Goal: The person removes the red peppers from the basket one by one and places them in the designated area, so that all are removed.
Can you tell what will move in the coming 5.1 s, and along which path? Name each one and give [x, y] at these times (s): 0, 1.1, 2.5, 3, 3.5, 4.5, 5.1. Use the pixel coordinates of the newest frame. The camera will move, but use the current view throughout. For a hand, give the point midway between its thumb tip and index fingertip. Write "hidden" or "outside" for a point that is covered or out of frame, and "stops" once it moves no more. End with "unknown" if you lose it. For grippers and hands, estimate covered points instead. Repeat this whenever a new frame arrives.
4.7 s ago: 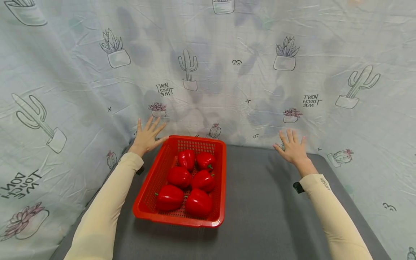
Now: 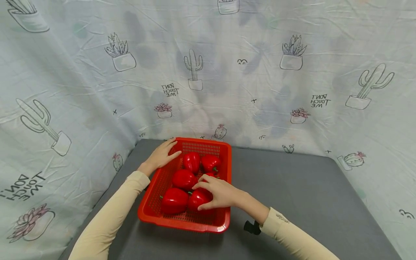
red bell pepper: [202, 200] [215, 174] [242, 165] [250, 165] [261, 168] [282, 174] [289, 178]
right hand: [193, 202] [214, 172] [238, 162] [247, 161] [258, 164] [280, 168] [289, 170]

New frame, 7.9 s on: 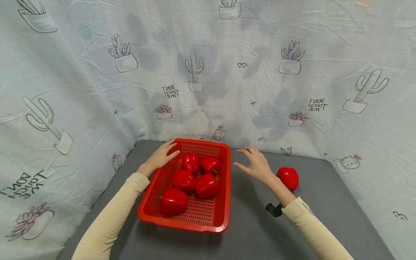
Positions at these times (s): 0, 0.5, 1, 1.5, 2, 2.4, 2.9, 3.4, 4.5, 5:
red bell pepper: [207, 186] [207, 186] [207, 186] [207, 186] [206, 186] [206, 186] [207, 186] [207, 184] [213, 168] [221, 162]
right hand: [234, 159] [217, 164] [205, 173] [198, 180] [198, 183] [199, 185] [200, 186] [201, 183] [209, 166] [217, 159]

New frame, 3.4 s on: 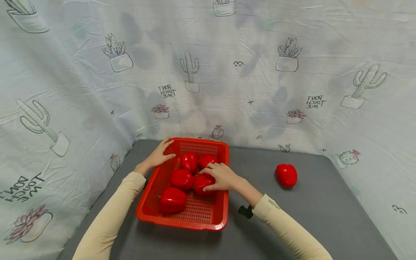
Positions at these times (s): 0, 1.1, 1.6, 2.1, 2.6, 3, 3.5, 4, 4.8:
red bell pepper: [205, 183] [211, 166] [218, 160] [229, 160] [240, 160] [248, 162] [255, 166] [261, 170] [265, 174]
right hand: [199, 183] [206, 165] [214, 158] [227, 157] [238, 158] [246, 160] [252, 163] [259, 168] [263, 172]

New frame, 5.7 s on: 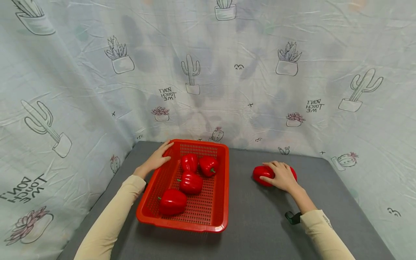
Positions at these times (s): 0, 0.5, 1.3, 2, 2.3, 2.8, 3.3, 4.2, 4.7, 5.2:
right hand: [261, 172] [258, 167] [245, 158] [228, 154] [223, 153] [212, 154] [206, 158] [202, 163] stops

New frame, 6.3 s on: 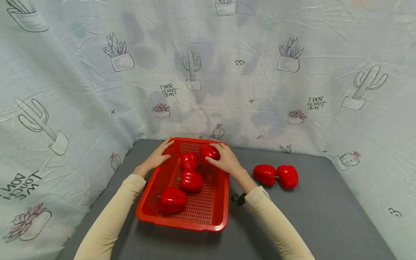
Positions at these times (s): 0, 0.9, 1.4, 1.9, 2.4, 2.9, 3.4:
red bell pepper: [210, 154] [221, 147] [230, 146] [238, 151] [242, 157] [241, 164] [242, 169]
right hand: [206, 152] [218, 145] [228, 146] [236, 150] [240, 156] [239, 164] [239, 169]

